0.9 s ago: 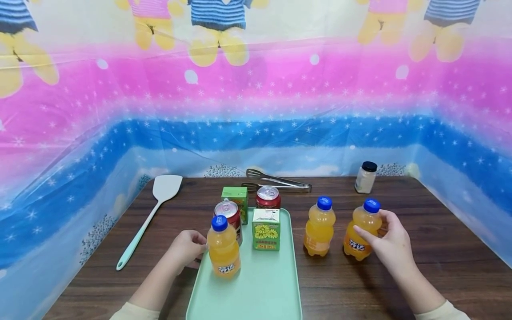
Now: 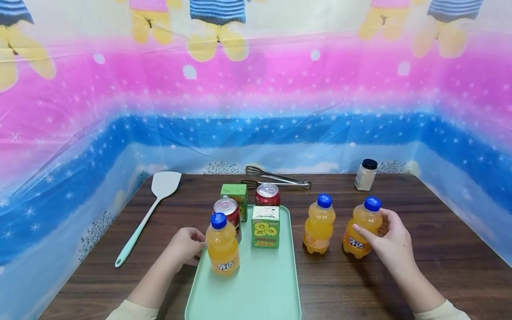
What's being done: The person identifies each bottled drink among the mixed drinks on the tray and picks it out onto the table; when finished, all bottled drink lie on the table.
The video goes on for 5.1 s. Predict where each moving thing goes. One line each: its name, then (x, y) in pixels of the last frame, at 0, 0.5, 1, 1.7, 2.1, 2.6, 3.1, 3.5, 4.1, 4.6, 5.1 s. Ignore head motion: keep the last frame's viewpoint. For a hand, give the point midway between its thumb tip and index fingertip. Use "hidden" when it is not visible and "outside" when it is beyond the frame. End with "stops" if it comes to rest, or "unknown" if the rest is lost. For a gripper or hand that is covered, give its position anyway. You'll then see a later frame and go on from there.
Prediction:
right hand: (356, 213) (362, 207) (372, 202) (366, 213) (346, 222) (323, 233) (315, 243) (314, 244) (310, 243) (302, 244) (297, 244)

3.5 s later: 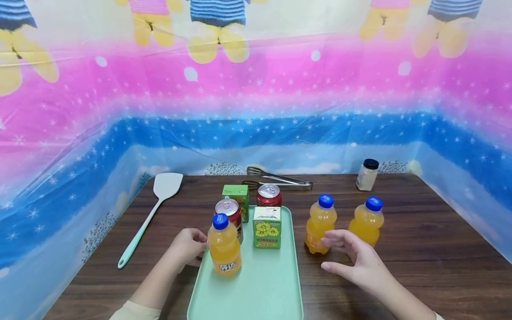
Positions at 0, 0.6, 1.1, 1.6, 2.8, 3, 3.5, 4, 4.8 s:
right hand: (316, 244) (312, 244) (304, 244) (299, 244) (287, 244) (285, 243) (276, 243) (269, 243) (259, 240)

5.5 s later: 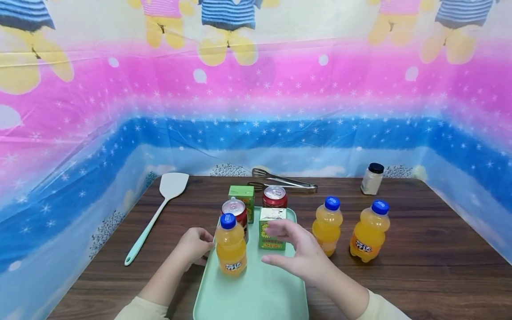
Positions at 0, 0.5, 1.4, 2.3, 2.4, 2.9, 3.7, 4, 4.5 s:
right hand: (260, 234) (255, 233) (247, 229) (241, 226) (239, 226) (234, 225) (229, 227) (228, 230) (226, 233)

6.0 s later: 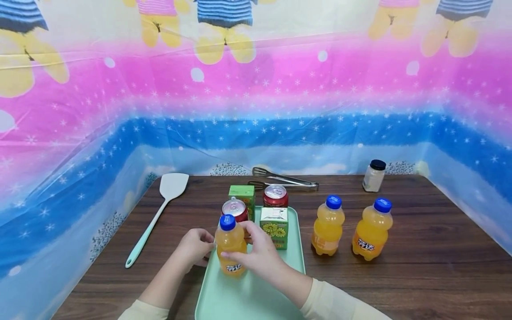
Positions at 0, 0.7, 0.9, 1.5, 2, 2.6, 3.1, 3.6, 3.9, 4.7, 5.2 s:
orange soda bottle with blue cap: (231, 247) (232, 246) (233, 246) (233, 245) (234, 245) (235, 246) (235, 247) (237, 247) (237, 247) (239, 248) (242, 248)
right hand: (224, 235) (225, 233) (226, 233) (226, 233) (228, 233) (228, 233) (229, 233) (230, 234) (230, 234) (232, 234) (235, 234)

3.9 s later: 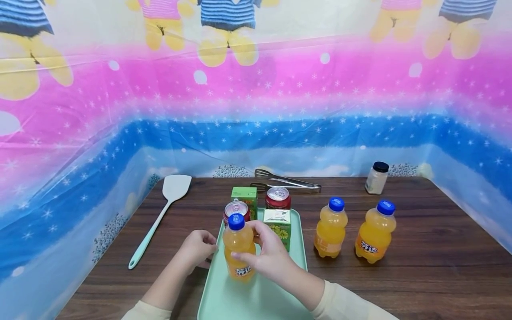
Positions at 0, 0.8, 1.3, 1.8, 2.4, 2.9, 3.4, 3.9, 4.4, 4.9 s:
orange soda bottle with blue cap: (240, 249) (241, 249) (244, 250) (247, 249) (249, 251) (251, 252) (255, 253) (260, 255) (265, 256) (267, 258)
right hand: (232, 235) (235, 235) (237, 235) (240, 235) (242, 237) (243, 237) (247, 238) (253, 239) (258, 240) (260, 242)

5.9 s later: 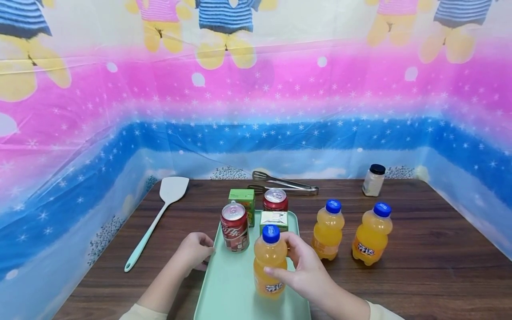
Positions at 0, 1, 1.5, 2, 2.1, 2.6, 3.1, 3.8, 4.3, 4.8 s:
orange soda bottle with blue cap: (270, 263) (280, 266) (284, 268) (289, 270) (290, 270) (294, 271) (301, 272) (308, 273) (314, 272) (319, 271)
right hand: (263, 246) (272, 250) (277, 251) (281, 254) (282, 254) (286, 255) (292, 255) (301, 256) (306, 254) (310, 253)

